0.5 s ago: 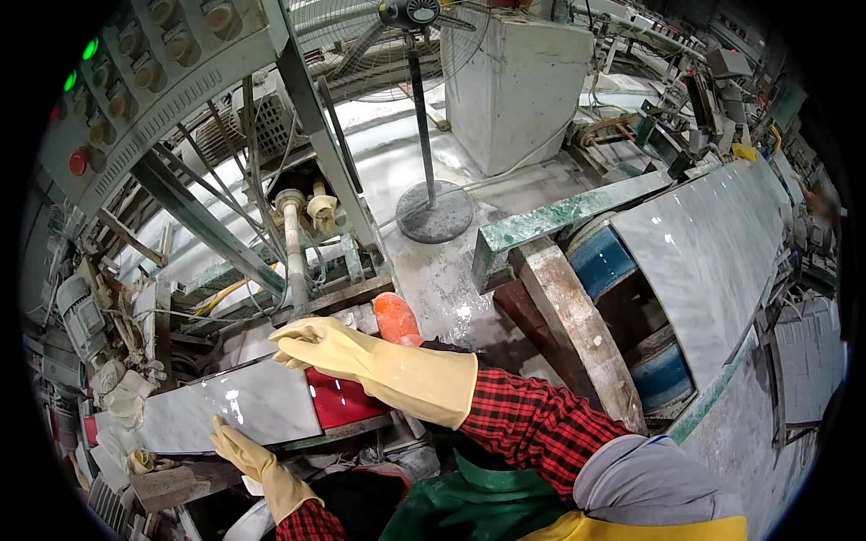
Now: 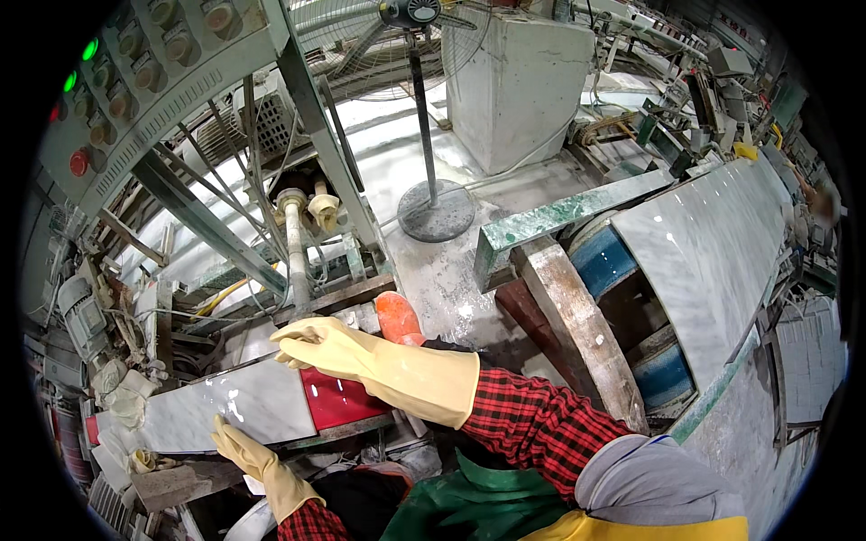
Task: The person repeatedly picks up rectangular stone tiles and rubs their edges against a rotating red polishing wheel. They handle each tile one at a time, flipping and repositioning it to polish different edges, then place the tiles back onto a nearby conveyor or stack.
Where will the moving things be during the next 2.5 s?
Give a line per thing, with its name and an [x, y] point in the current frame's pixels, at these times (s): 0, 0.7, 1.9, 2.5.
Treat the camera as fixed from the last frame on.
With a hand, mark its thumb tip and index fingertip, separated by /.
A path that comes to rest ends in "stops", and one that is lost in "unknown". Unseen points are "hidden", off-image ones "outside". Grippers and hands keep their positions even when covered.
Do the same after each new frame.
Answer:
gray-white rectangular marble tile: [226, 410] [219, 412] [211, 413] [200, 415]
right hand: [284, 343]/[274, 340] [284, 346]/[275, 344] [286, 350]/[276, 346] [510, 254]/[511, 233]

